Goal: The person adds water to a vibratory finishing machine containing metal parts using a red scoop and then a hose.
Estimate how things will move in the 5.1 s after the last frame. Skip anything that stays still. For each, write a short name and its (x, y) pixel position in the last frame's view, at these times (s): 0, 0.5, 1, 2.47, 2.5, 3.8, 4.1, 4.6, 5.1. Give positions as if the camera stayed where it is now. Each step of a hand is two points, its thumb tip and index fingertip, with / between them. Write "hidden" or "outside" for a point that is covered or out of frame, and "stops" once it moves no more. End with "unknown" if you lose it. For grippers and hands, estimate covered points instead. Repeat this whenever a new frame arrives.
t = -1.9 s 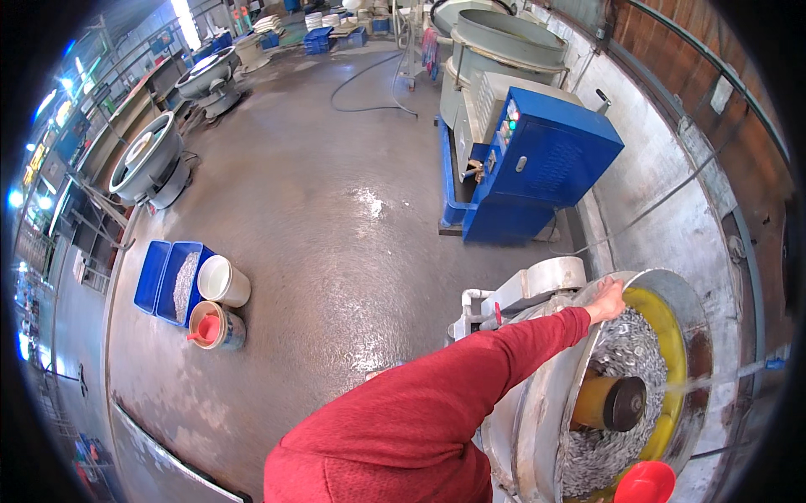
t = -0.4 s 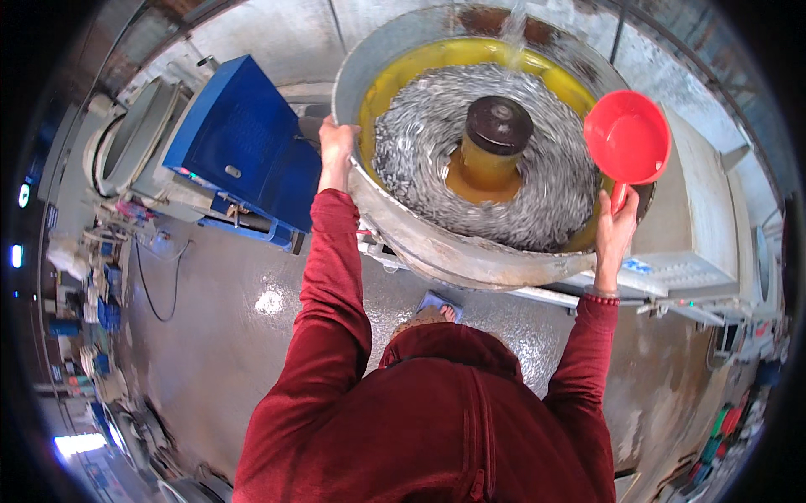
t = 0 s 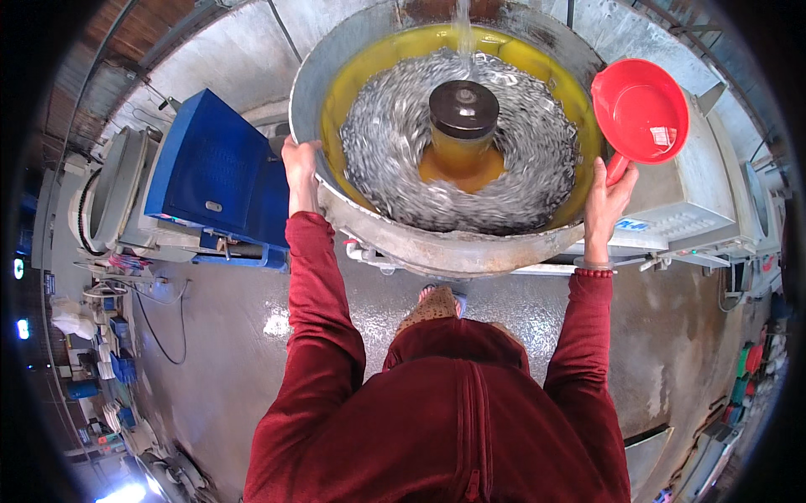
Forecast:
red plastic scoop: (640, 114) (670, 143) (644, 122) (613, 112) stops
right hand: (601, 158)/(626, 156) (617, 168)/(638, 169) (604, 166)/(627, 165) (598, 166)/(616, 158) (598, 166)/(616, 158) (599, 167)/(617, 159) (598, 171)/(617, 161) (595, 168)/(616, 161) (597, 165)/(616, 160)

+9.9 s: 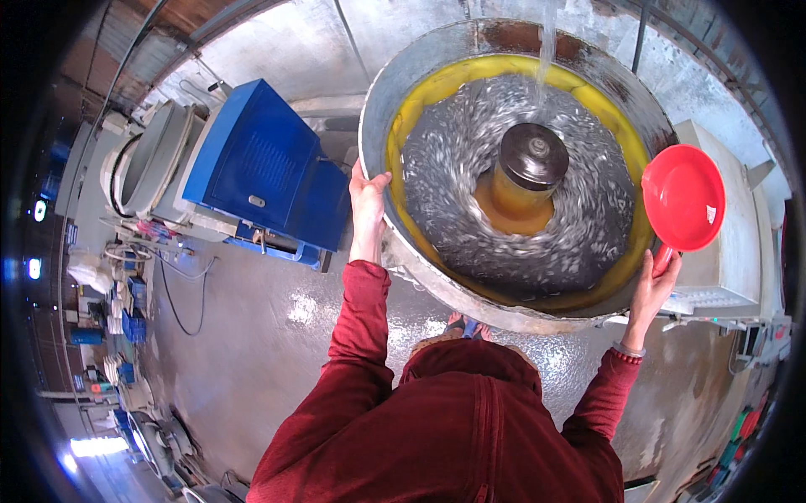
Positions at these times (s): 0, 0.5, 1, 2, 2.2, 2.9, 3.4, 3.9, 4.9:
red plastic scoop: (683, 200) (692, 206) (720, 245) (694, 210) (690, 205) (716, 232) stops
right hand: (653, 250)/(670, 244) (655, 253)/(673, 247) (666, 261)/(680, 264) (650, 251)/(673, 251) (650, 254)/(669, 250) (665, 259)/(683, 260) stops

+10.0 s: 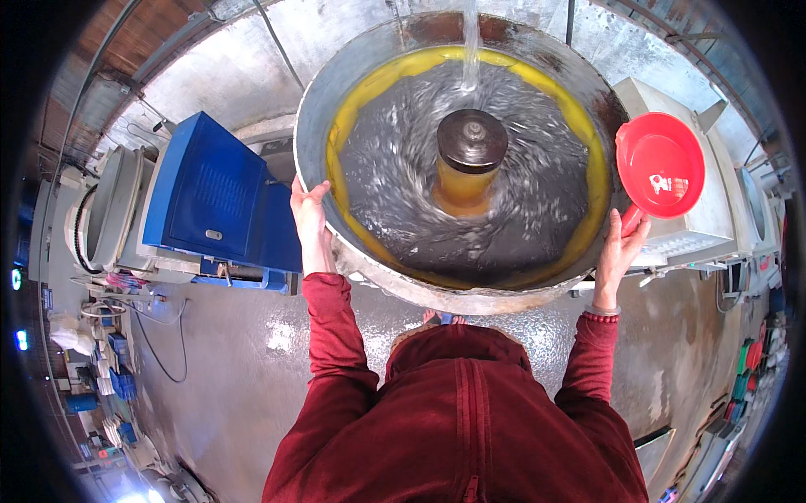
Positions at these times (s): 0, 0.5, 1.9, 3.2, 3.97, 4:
red plastic scoop: (660, 167) (661, 168) (671, 193) (662, 184) (668, 188) (669, 190)
left hand: (327, 185)/(313, 165) (327, 184)/(314, 165) outside outside outside (483, 5)/outside

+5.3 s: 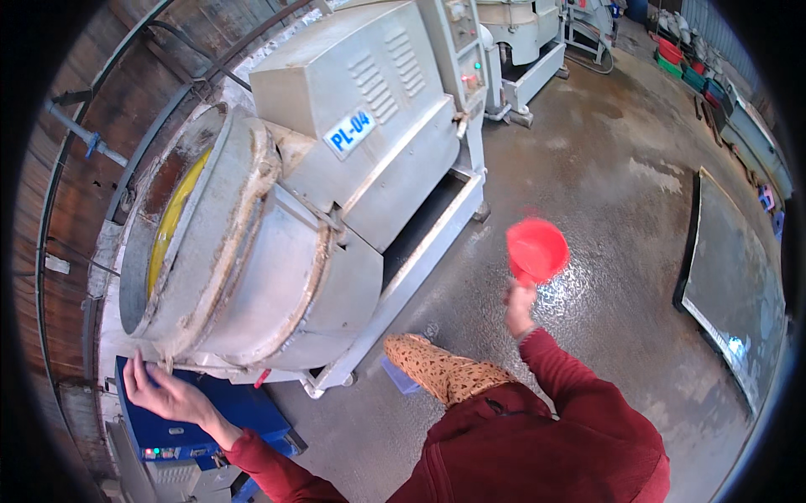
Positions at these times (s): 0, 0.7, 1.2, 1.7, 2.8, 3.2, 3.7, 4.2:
red plastic scoop: (536, 251) (660, 314) (677, 288) (565, 304) outside outside hidden hidden
left hand: (141, 362)/(129, 348) (509, 301)/(504, 293) (605, 283)/(593, 274) (609, 431)/(597, 428) outside outside outside outside
right hand: (513, 278)/(518, 278) (646, 320)/(643, 322) (669, 293)/(670, 298) (576, 318)/(576, 324) outside outside outside outside

